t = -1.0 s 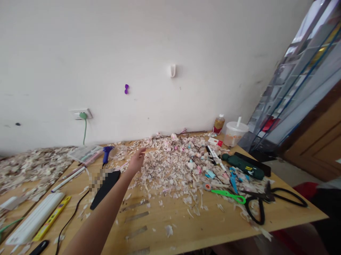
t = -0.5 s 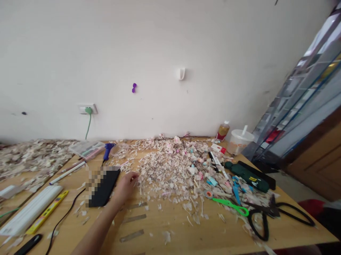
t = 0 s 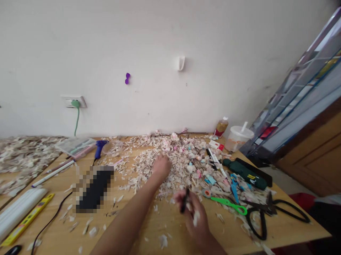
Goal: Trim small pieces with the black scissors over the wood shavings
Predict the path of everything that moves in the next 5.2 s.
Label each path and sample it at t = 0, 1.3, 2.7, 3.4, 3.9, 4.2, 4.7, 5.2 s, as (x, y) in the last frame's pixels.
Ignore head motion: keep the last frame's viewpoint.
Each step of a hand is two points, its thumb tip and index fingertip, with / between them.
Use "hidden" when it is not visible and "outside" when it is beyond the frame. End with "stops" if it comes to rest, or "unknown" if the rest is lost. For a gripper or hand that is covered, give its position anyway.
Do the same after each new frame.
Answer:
small black-handled scissors: (185, 200) (166, 171) (167, 171) (170, 168) (167, 173) (169, 173) (167, 172) (166, 173)
left hand: (170, 162)/(168, 161) (152, 163)/(151, 164) (153, 163)/(155, 165) (154, 165)/(154, 166) (157, 167)/(157, 166) (157, 168)/(158, 168) (155, 165)/(155, 166) (153, 165)/(152, 164)
right hand: (184, 205)/(177, 197) (166, 175)/(168, 172) (170, 175)/(168, 173) (173, 171)/(171, 169) (167, 178)/(169, 178) (171, 176)/(170, 176) (171, 176)/(171, 173) (167, 179)/(168, 175)

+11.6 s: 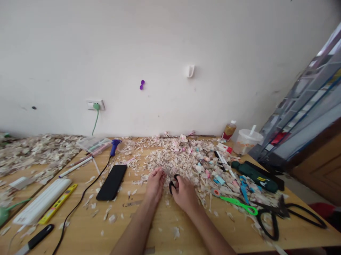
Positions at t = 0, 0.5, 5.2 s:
left hand: (163, 170)/(162, 169) (163, 171)/(162, 170) (162, 162)/(161, 156)

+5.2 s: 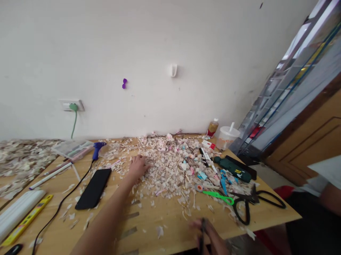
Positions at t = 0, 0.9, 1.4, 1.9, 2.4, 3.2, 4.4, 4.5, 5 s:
small black-handled scissors: hidden (160, 161) (173, 152) (181, 161) (182, 163) (189, 163) (173, 170) stops
small pale shaving piece: hidden hidden hidden hidden hidden hidden (152, 161) (147, 164) (153, 171)
left hand: (148, 163)/(147, 157) (152, 168)/(157, 163) (135, 170)/(136, 167) (140, 169)/(138, 167) (139, 162)/(140, 155) (152, 159)/(155, 157) (149, 163)/(151, 162) (148, 168)/(150, 167) (153, 172)/(153, 173)

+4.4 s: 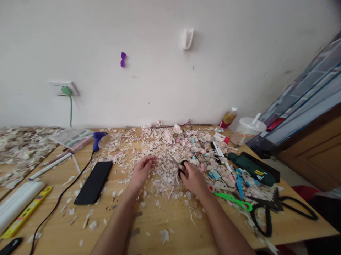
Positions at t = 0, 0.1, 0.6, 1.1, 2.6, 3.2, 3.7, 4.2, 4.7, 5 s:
small black-handled scissors: (180, 167) (181, 165) (180, 167) (174, 171) (174, 171) stops
small pale shaving piece: (156, 158) (150, 161) (157, 169) (160, 161) (160, 162) stops
left hand: (153, 161)/(155, 159) (151, 166)/(153, 164) (157, 170)/(156, 171) (158, 158)/(157, 160) (160, 162)/(160, 162) (159, 162)/(159, 161) (160, 163)/(160, 164) (159, 163)/(158, 161) (159, 163)/(159, 164) (159, 163)/(159, 163)
right hand: (182, 172)/(181, 168) (184, 170)/(183, 166) (183, 171)/(181, 167) (178, 175)/(177, 170) (176, 174)/(174, 173) stops

